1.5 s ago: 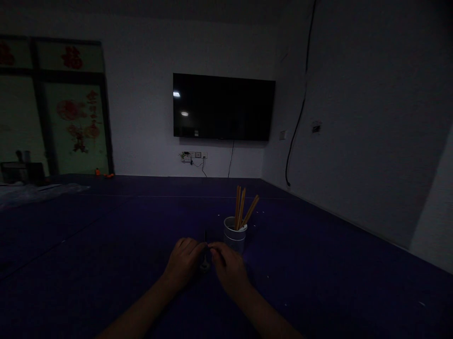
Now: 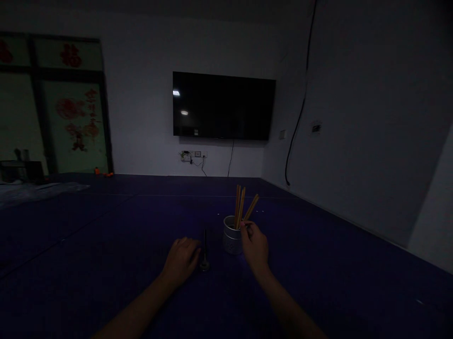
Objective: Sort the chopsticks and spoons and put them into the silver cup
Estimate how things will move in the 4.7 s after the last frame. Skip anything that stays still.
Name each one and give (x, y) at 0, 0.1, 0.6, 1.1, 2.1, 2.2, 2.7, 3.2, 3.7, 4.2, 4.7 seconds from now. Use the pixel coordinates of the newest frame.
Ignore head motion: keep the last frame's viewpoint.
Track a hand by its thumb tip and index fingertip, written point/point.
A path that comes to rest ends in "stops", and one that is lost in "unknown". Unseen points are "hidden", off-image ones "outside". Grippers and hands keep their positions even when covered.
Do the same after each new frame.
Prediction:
long metal spoon: (205, 252) (205, 252) (205, 252) (205, 252) (205, 252) (205, 252) (206, 249) (205, 246) (201, 244) (202, 244) (205, 242)
left hand: (198, 249)/(201, 247) (198, 250)/(201, 248) (199, 251)/(202, 249) (199, 252)/(201, 253) (199, 255)/(200, 259) (199, 255)/(200, 259) (202, 257)/(201, 261) (204, 258)/(201, 261) (206, 257)/(204, 263) (203, 255)/(203, 262) (207, 251)/(205, 259)
right hand: (242, 223)/(239, 226) (242, 224)/(238, 226) (240, 226)/(239, 223) (238, 227)/(243, 214) (204, 264)/(211, 267) (203, 264)/(211, 268) (204, 265)/(210, 269) (203, 268)/(209, 270) (203, 270)/(208, 270) (203, 272)/(208, 270) (203, 264)/(205, 266)

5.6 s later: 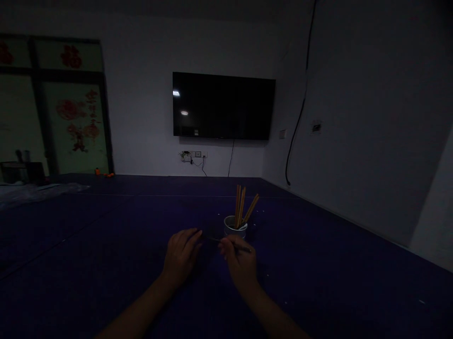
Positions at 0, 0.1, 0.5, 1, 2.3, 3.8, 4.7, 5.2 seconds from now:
silver cup: (235, 230) (235, 230) (235, 230) (235, 230) (235, 230) (259, 225) (280, 229) (279, 233)
bunch of wooden chopsticks: (242, 207) (242, 207) (242, 207) (242, 207) (242, 207) (267, 202) (292, 208) (292, 207)
long metal spoon: (225, 242) (233, 230) (258, 216) (252, 223) (242, 224) hidden hidden hidden
left hand: (197, 245)/(201, 234) (195, 244)/(198, 229) (196, 246)/(201, 237) (198, 248)/(202, 241) (199, 248)/(203, 243) (201, 251)/(205, 248) (202, 252)/(205, 252) (206, 259)/(210, 239)
right hand: (224, 238)/(219, 248) (235, 231)/(230, 234) (264, 215)/(259, 218) (260, 219)/(256, 220) (243, 221)/(241, 229) (251, 230)/(264, 220) (265, 228)/(296, 224) (204, 264)/(201, 262)

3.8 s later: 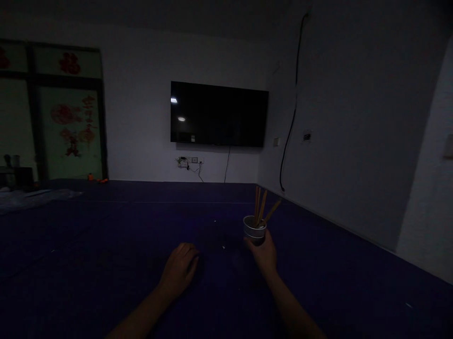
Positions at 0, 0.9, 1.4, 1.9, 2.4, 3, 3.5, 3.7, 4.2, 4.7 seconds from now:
silver cup: (254, 232) (275, 235) (274, 239) stops
bunch of wooden chopsticks: (262, 208) (286, 214) stops
left hand: (197, 260)/(201, 256) (198, 261)/(202, 261) (202, 268)/(206, 247) (205, 280)/(209, 264) (200, 282)/(208, 265) (201, 282)/(205, 273) (201, 279)/(200, 278) (202, 278)/(200, 278) (202, 279)/(200, 279) (199, 266)/(205, 256)
right hand: (246, 237)/(260, 226) (260, 235)/(290, 230) (200, 273)/(197, 271) (195, 281)/(192, 280) (197, 283)/(192, 280) (198, 283)/(195, 284) (200, 280)/(199, 284) (199, 279)/(199, 284) (198, 280)/(198, 284) (227, 245)/(224, 245)

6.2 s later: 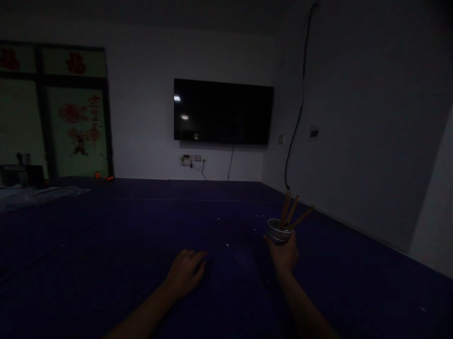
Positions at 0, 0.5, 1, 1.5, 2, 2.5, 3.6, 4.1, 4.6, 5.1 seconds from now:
silver cup: (279, 234) (265, 233) (251, 232) (208, 250) (204, 252) (170, 234) (161, 235) (161, 236) (161, 240) (161, 240)
bunch of wooden chopsticks: (291, 213) (274, 211) (257, 208) (211, 222) (205, 225) (167, 212) (156, 213) stops
left hand: (203, 263)/(209, 256) (203, 263)/(208, 257) (208, 261)/(208, 254) (210, 263)/(203, 240) (210, 263)/(201, 241) (180, 236)/(166, 231) (170, 234)/(156, 232) (171, 232)/(154, 228) (140, 194)/(138, 198) (166, 204)/(158, 203)

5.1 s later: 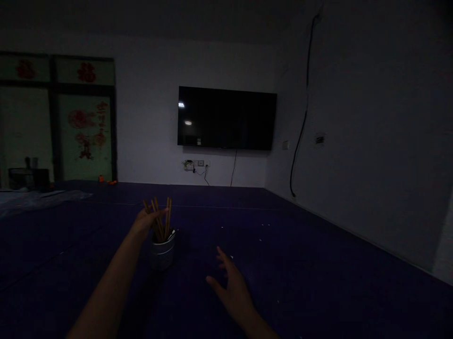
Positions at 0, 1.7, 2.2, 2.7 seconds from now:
left hand: (168, 212)/(160, 211) (173, 220)/(166, 222) unknown
right hand: (212, 279)/(218, 249) (211, 283)/(210, 257) (210, 283)/(209, 261) (210, 283)/(208, 263)

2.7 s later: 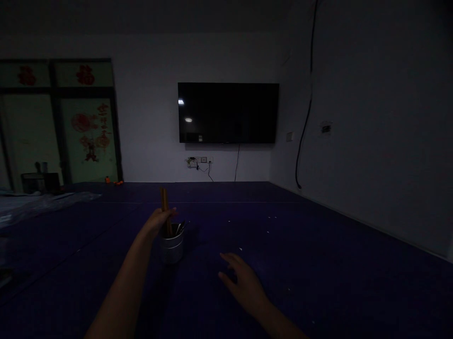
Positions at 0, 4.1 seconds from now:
bunch of wooden chopsticks: (166, 211) (142, 248)
left hand: (180, 209)/(176, 214) (155, 226)/(151, 226)

